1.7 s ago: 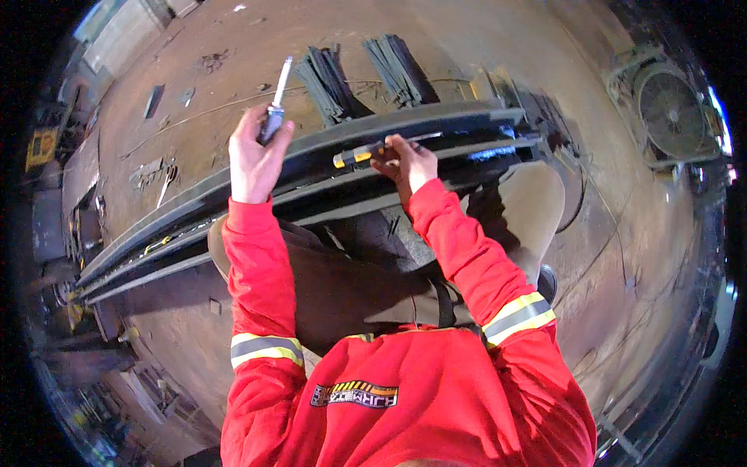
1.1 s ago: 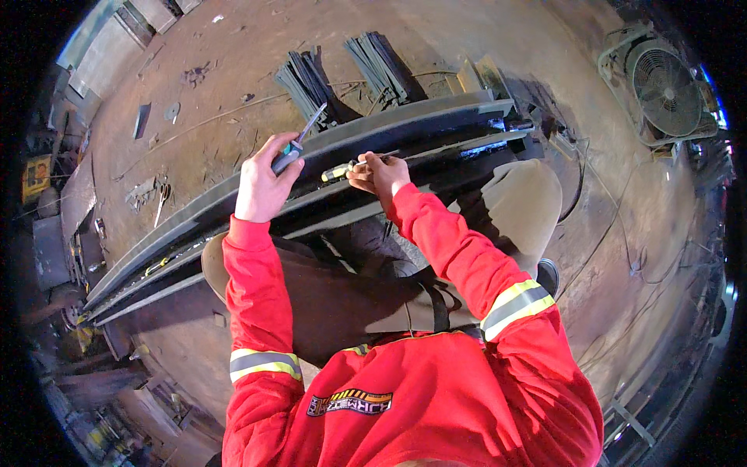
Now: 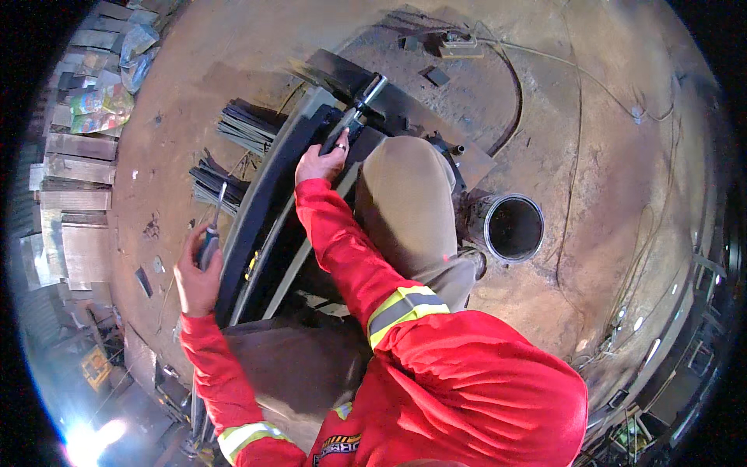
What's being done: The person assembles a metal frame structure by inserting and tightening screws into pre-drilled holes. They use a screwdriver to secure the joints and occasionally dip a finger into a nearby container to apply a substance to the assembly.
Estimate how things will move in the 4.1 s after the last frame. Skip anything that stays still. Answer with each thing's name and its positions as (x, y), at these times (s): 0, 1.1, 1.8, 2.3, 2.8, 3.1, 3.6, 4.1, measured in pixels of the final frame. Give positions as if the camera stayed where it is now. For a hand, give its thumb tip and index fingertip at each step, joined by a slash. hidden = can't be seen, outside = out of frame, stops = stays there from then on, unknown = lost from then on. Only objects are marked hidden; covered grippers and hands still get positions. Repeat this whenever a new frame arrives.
blue-handled screwdriver: (214, 228) (278, 142) (293, 125) (310, 122) (301, 124) (302, 124) (304, 121) (299, 128)
left hand: (216, 251)/(207, 225) (273, 158)/(275, 135) (290, 136)/(297, 126) (297, 130)/(304, 121) (293, 129)/(303, 119) (294, 130)/(303, 120) (293, 127)/(304, 117) (286, 136)/(298, 121)
right hand: (319, 145)/(348, 128) (324, 150)/(346, 136) (333, 153)/(349, 135) (329, 158)/(353, 138) (323, 158)/(348, 137) (321, 156)/(348, 136) (320, 158)/(346, 135) (315, 155)/(341, 136)

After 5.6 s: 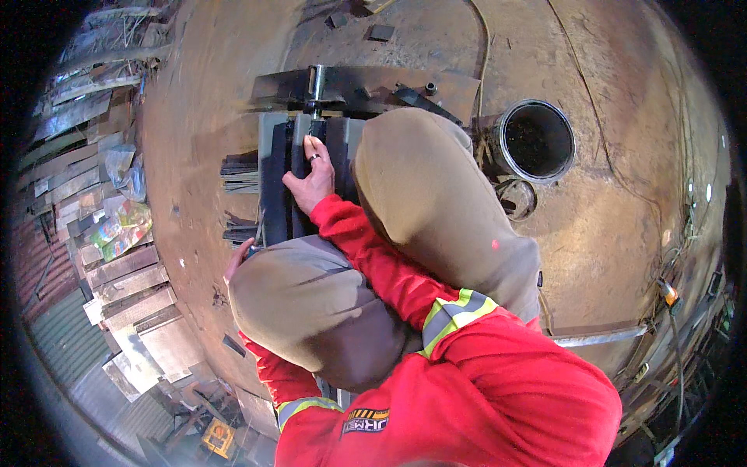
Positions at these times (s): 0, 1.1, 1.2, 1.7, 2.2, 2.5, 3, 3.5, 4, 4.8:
blue-handled screwdriver: (253, 246) (258, 244) (255, 246) (240, 224) (230, 201) (231, 204) (246, 203) (248, 217) (251, 224) (247, 203)
left hand: (257, 254)/(248, 243) (256, 249)/(248, 241) (254, 249)/(246, 241) (238, 237)/(230, 229) (233, 201)/(228, 200) (234, 202)/(235, 202) (249, 206)/(249, 203) (253, 217)/(249, 214) (255, 227)/(248, 222) (254, 208)/(248, 207)
right hand: (288, 175)/(309, 135) (286, 174)/(309, 136) (286, 173)/(310, 135) (274, 197)/(300, 168) (275, 191)/(296, 152) (277, 189)/(298, 154) (282, 186)/(298, 160) (283, 181)/(303, 150) (290, 172)/(308, 141) (328, 129)/(308, 125)

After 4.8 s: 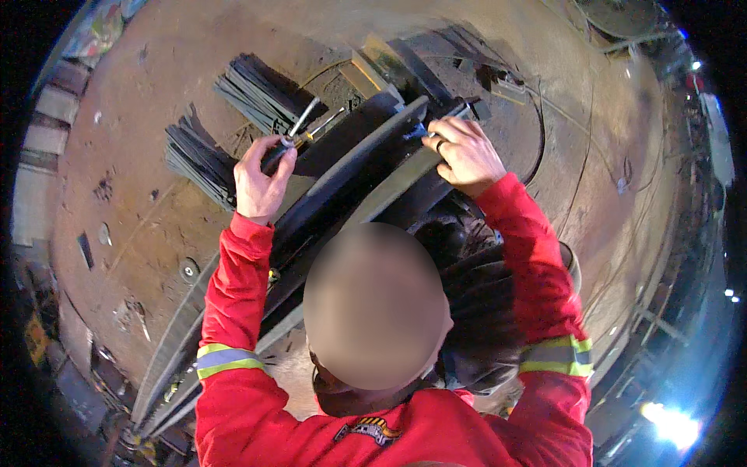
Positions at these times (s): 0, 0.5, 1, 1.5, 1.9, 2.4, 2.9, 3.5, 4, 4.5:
right hand: (440, 165)/(430, 144) (447, 165)/(427, 152) (440, 173)/(422, 158) (441, 172)/(427, 157) (444, 171)/(430, 160) (444, 170)/(431, 158) (446, 169)/(433, 156) (449, 166)/(434, 155) (453, 165)/(437, 153) (455, 163)/(441, 150)

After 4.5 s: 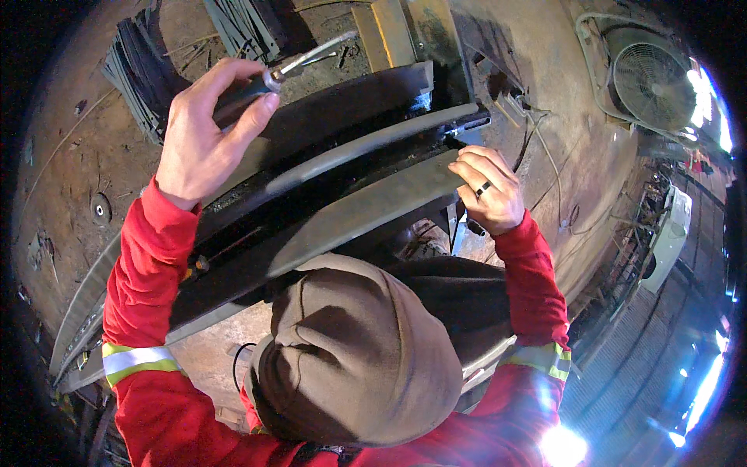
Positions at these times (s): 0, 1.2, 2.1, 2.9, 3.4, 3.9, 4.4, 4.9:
blue-handled screwdriver: (272, 78) (277, 76) (279, 77) (283, 82) (285, 87) (358, 139) (395, 152) (411, 160)
left hand: (269, 101)/(261, 78) (272, 99)/(264, 75) (276, 98)/(265, 73) (278, 104)/(270, 78) (280, 111)/(273, 80) (344, 145)/(366, 123) (372, 147)/(382, 129) (391, 147)/(397, 133)
right hand: (461, 184)/(455, 166) (442, 195)/(435, 172) (432, 202)/(422, 180) (427, 195)/(421, 177) (430, 199)/(419, 178) (433, 195)/(433, 177) (403, 224)/(411, 183) (400, 231)/(410, 179)

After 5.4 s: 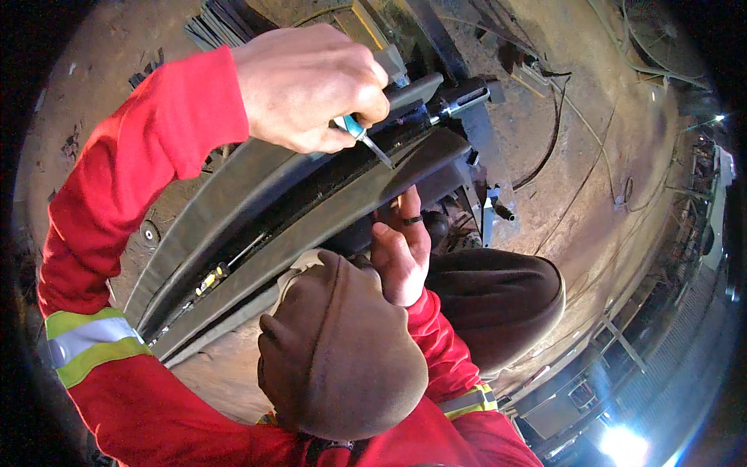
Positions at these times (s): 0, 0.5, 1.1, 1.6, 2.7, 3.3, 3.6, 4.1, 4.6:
blue-handled screwdriver: (353, 127) (350, 126) (354, 130) (361, 130) (375, 139) (385, 145) (380, 135) (370, 128) (373, 128)
left hand: (342, 132)/(347, 117) (340, 129)/(347, 114) (344, 133)/(349, 118) (348, 139)/(355, 119) (358, 142)/(373, 123) (369, 143)/(384, 133) (365, 142)/(394, 123) (378, 104)/(361, 78) (386, 105)/(385, 77)
right hand: (376, 233)/(398, 170) (375, 233)/(399, 168) (372, 237)/(392, 168) (372, 235)/(390, 167) (386, 198)/(395, 165) (389, 196)/(395, 166) (399, 189)/(400, 173) (399, 178)/(391, 175) (404, 173)/(388, 166)

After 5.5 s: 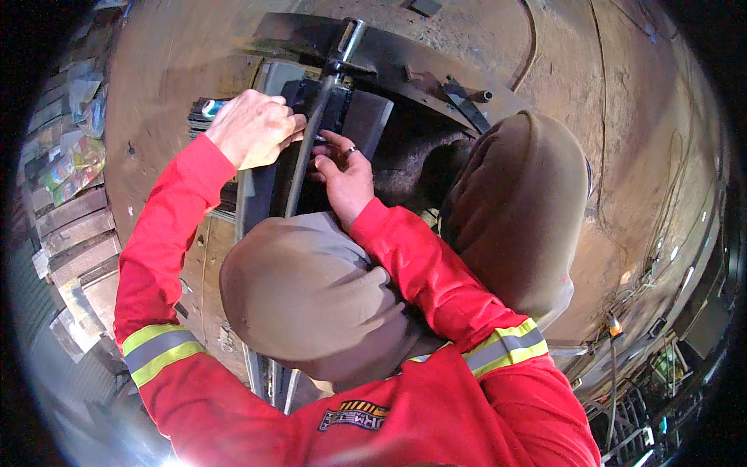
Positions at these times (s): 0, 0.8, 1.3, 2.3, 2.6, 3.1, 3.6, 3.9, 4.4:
blue-handled screwdriver: (263, 121) (246, 129) (214, 202) (226, 218) (207, 224) (245, 375) (262, 387) (257, 382) (249, 375)
left hand: (292, 134)/(286, 129) (272, 132)/(261, 127) (226, 185)/(223, 183) (226, 220)/(228, 215) (207, 224)/(210, 222) (231, 369)/(233, 362) (272, 390)/(267, 385) (264, 393)/(261, 386) (250, 375)/(251, 372)
right hand: (318, 158)/(319, 135) (316, 160)/(318, 137) (319, 153)/(318, 136) (341, 142)/(328, 135) (349, 137)/(337, 119) (331, 119)/(320, 115) (328, 116)/(314, 111) (310, 196)/(293, 191) (295, 261)/(290, 260)

